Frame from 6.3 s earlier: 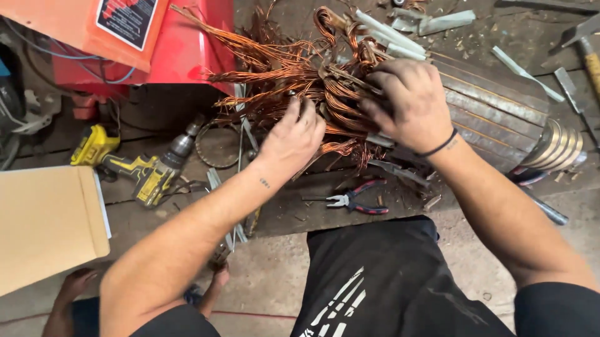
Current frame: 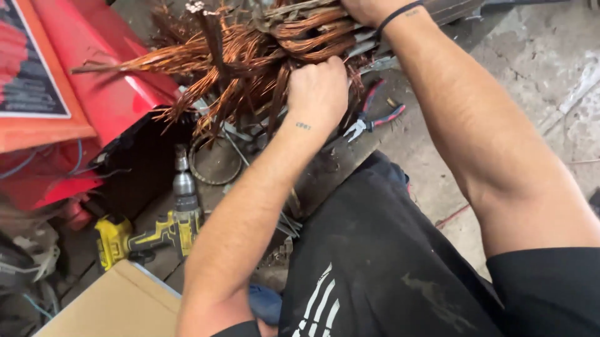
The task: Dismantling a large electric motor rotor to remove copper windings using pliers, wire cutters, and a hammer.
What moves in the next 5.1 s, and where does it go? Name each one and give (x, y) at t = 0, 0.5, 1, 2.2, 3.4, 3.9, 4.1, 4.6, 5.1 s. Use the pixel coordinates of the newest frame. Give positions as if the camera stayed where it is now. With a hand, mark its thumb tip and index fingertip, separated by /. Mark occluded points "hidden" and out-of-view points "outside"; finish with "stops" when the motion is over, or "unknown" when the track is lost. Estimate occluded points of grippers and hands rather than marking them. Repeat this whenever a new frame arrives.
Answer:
large motor rotor with copper windings: (427, 9) (373, 19) outside outside stops
left hand: (345, 74)/(331, 75) (342, 69)/(343, 72) (333, 67)/(325, 76) (427, 99)/(414, 103) (510, 50)/(488, 47) outside outside outside outside

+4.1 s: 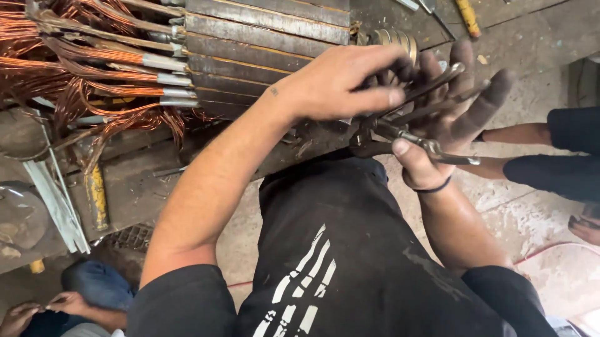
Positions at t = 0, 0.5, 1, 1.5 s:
bunch of steel pincers and locking pliers: (412, 126) (415, 116) (411, 110) (408, 111)
left hand: (401, 102)/(403, 75) (413, 77)/(407, 69) (406, 85)/(397, 79) (401, 85)/(392, 79)
right hand: (398, 138)/(509, 75) (403, 132)/(535, 112) (425, 120)/(462, 80) (382, 122)/(489, 101)

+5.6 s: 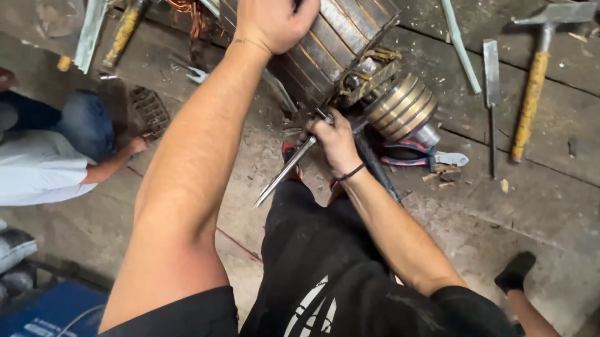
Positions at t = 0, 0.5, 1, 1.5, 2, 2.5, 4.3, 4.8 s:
large motor rotor with copper windings: hidden hidden hidden (283, 8) (293, 3) outside (300, 36) (269, 35)
bunch of steel pincers and locking pliers: (307, 145) (389, 204) (572, 237) (567, 190) hidden hidden hidden hidden
right hand: (309, 123)/(316, 119) (396, 216)/(399, 215) (587, 224)/(597, 233) outside/(596, 138) (369, 69)/(374, 71) outside outside unknown

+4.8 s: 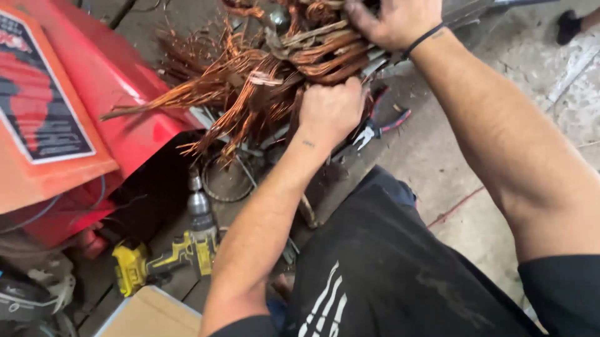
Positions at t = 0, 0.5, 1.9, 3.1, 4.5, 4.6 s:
large motor rotor with copper windings: (445, 11) (442, 26) (427, 15) outside outside outside
left hand: (366, 80)/(351, 88) (364, 78)/(351, 85) (340, 100)/(333, 98) (340, 112)/(335, 109) (321, 101)/(325, 88) (323, 103)/(330, 87)

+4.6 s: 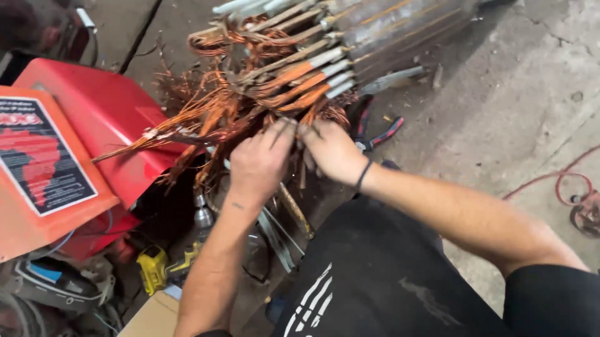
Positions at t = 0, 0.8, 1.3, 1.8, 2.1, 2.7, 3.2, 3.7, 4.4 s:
large motor rotor with copper windings: (384, 33) (380, 42) (392, 35) (391, 38) (392, 34) (403, 35) (397, 28) (390, 42) (393, 41)
left hand: (285, 141)/(291, 126) (276, 157)/(271, 147) (216, 299)/(238, 283) (300, 145)/(303, 125) (305, 139)/(297, 134) (313, 160)/(308, 143) (314, 167)/(310, 150) (312, 167)/(308, 151) (301, 140)/(298, 135)
right hand: (298, 131)/(298, 152) (319, 153)/(309, 129) (326, 111)/(329, 116) (312, 120)/(312, 132) (312, 108)/(309, 116) (319, 116)/(317, 131) (321, 126)/(318, 139) (317, 133)/(316, 145) (319, 139)/(322, 143)

